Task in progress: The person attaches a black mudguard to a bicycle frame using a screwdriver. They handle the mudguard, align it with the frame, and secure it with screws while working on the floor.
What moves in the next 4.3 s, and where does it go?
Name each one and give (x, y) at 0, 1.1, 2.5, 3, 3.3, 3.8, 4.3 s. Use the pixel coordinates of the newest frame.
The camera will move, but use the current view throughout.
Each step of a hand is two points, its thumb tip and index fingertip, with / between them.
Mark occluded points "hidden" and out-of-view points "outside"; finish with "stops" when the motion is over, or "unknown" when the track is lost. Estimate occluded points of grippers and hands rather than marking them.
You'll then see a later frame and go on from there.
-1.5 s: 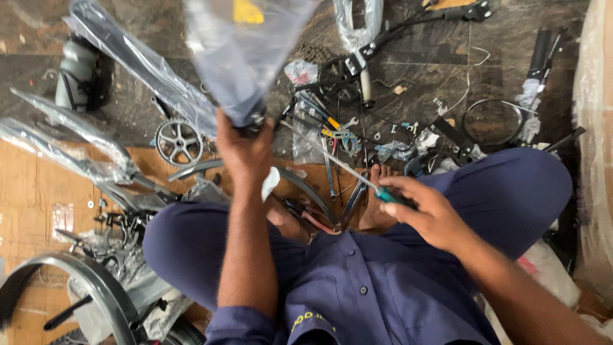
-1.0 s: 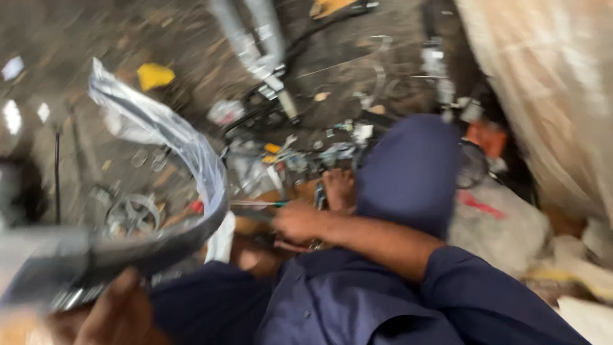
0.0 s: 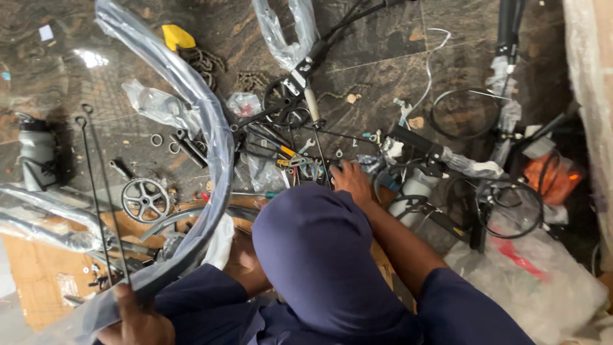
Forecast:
black mudguard in clear plastic wrap: (220, 153) (237, 145) (225, 110) (218, 104) (213, 100) (208, 89) (222, 111)
red and black reflector: (334, 167) (351, 176) (160, 245) (195, 247) (203, 244) (219, 238) (203, 242)
black handlebar with grip and cables: (436, 151) (436, 151) (436, 151) (436, 151) (436, 151) (436, 151) (479, 125)
left hand: (120, 290)/(113, 293) (101, 310)/(109, 298) (180, 243)/(162, 226) (211, 245)/(189, 231) (219, 244)/(197, 228) (233, 240)/(214, 226) (220, 238)/(200, 227)
right hand: (332, 182)/(330, 164) (345, 186)/(352, 170) (363, 172)/(366, 170) (403, 194)/(401, 183) (416, 190)/(417, 186) (405, 193)/(410, 177) (457, 134)/(470, 124)

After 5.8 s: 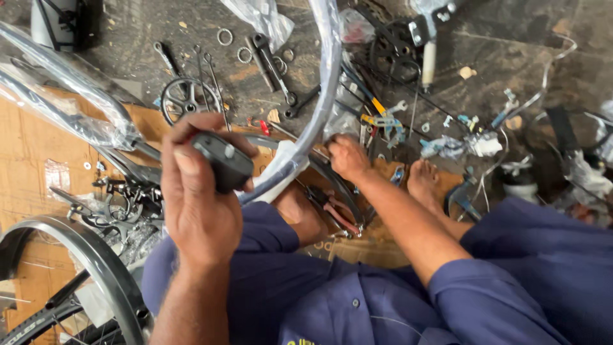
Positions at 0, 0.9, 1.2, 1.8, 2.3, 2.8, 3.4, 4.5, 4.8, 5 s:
black mudguard in clear plastic wrap: (330, 58) (322, 29) (283, 67) (269, 111) (218, 153) (244, 212) (241, 213) (359, 291) (412, 289) (426, 284)
red and black reflector: (220, 161) (233, 148) (216, 135) (165, 302) (218, 201) (209, 227) (203, 311) hidden hidden hidden
left hand: (172, 152)/(212, 126) (205, 138)/(224, 121) (208, 129)/(203, 102) (175, 310)/(145, 279) (208, 205)/(212, 182) (200, 239)/(208, 210) (235, 308)/(169, 291) (228, 328)/(189, 266) (263, 292)/(251, 230) (266, 282)/(254, 219)
right hand: (332, 152)/(328, 147) (351, 132)/(346, 122) (342, 110)/(340, 102) (259, 186)/(252, 169) (238, 236)/(237, 203) (245, 279)/(214, 242) (255, 254)/(239, 230) (241, 276)/(198, 248) (282, 300)/(259, 241) (294, 268)/(282, 256)

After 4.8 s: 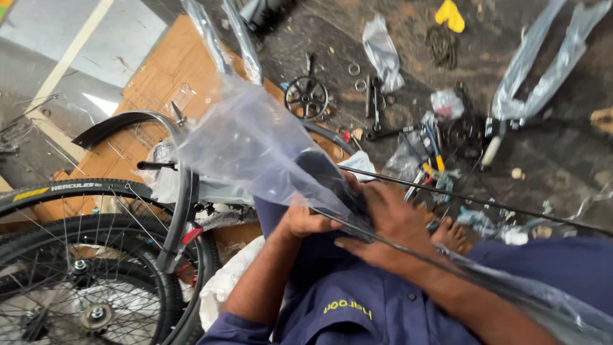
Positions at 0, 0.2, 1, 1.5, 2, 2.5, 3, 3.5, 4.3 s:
black mudguard in clear plastic wrap: (469, 278) (483, 280) (483, 281) (502, 299) (493, 295) (498, 299) (496, 296) (493, 289) (452, 290)
left hand: (338, 223)/(350, 177) (340, 220)/(351, 174) (337, 238)/(352, 191) (342, 238)/(359, 195) (341, 242)/(358, 198) (353, 248)/(366, 203) (354, 251)/(367, 207) (357, 251)/(370, 212) (360, 246)/(383, 209)
right hand: (343, 241)/(361, 183) (378, 216)/(373, 202) (353, 228)/(351, 213) (354, 223)/(353, 210) (357, 230)/(354, 208) (365, 242)/(362, 217) (368, 245)/(367, 217) (367, 241)/(364, 219) (376, 238)/(368, 217)

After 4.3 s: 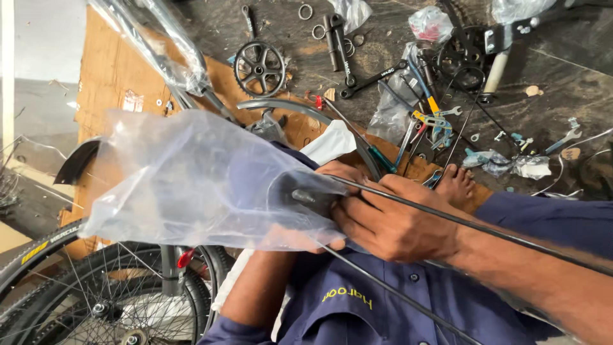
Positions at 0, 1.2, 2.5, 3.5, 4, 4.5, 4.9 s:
black mudguard in clear plastic wrap: (450, 273) (404, 218) (497, 267) (495, 255) stops
left hand: (337, 247)/(354, 191) (325, 240)/(335, 197) (339, 238)/(358, 187) (342, 232)/(347, 181) (340, 244)/(346, 187) (345, 252)/(352, 194) (342, 255)/(349, 195)
right hand: (354, 230)/(339, 208) (435, 117)/(439, 114) (356, 232)/(337, 217) (357, 233)/(342, 209) (358, 232)/(346, 213) stops

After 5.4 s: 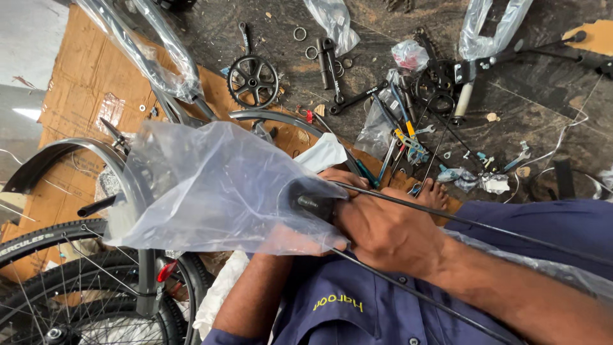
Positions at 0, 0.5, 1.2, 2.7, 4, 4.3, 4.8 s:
black mudguard in clear plastic wrap: (479, 247) (478, 247) (484, 249) (373, 201) (404, 145) (393, 155) (398, 164)
pink-handled pliers: hidden hidden hidden hidden (480, 239) (432, 229) (334, 200)
left hand: (340, 249)/(352, 194) (344, 251)/(357, 196) (340, 254)/(352, 198) (266, 192)/(253, 137) (283, 210)/(262, 176) (290, 217)/(281, 180) (291, 223)/(280, 186)
right hand: (353, 225)/(347, 209) (345, 223)/(344, 208) (348, 222)/(347, 208) (403, 235)/(410, 214) (449, 249)/(425, 225) (426, 247)/(399, 221) (354, 229)/(322, 207)

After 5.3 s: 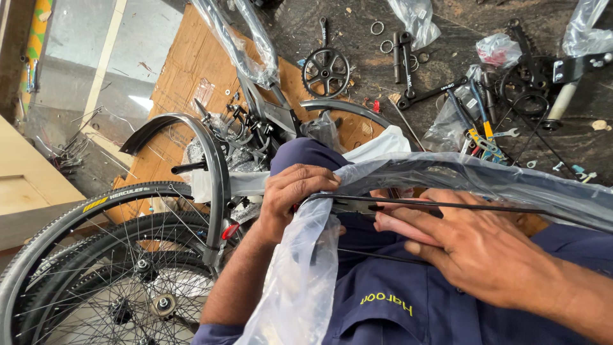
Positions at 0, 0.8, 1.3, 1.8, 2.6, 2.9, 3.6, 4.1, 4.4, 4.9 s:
black mudguard in clear plastic wrap: (474, 174) (492, 198) (487, 192) (454, 194) (458, 196) (459, 195) (470, 193) stops
pink-handled pliers: (388, 213) (491, 250) (447, 235) (394, 216) (377, 226) (378, 228) stops
left hand: (341, 225)/(333, 185) (350, 196)/(343, 156) (340, 195)/(329, 152) (307, 229)/(290, 181) (343, 240)/(330, 199) (344, 240)/(331, 199) (340, 228)/(338, 199) (339, 224)/(337, 197) (343, 229)/(335, 196) (341, 230)/(336, 197)
right hand: (409, 249)/(378, 221) (535, 299)/(514, 258) (557, 307)/(532, 277) (435, 223)/(407, 199) (411, 243)/(393, 216) (410, 246)/(396, 220) (404, 246)/(416, 227) (403, 254)/(418, 231) (399, 248)/(414, 217) (398, 263)/(408, 229)

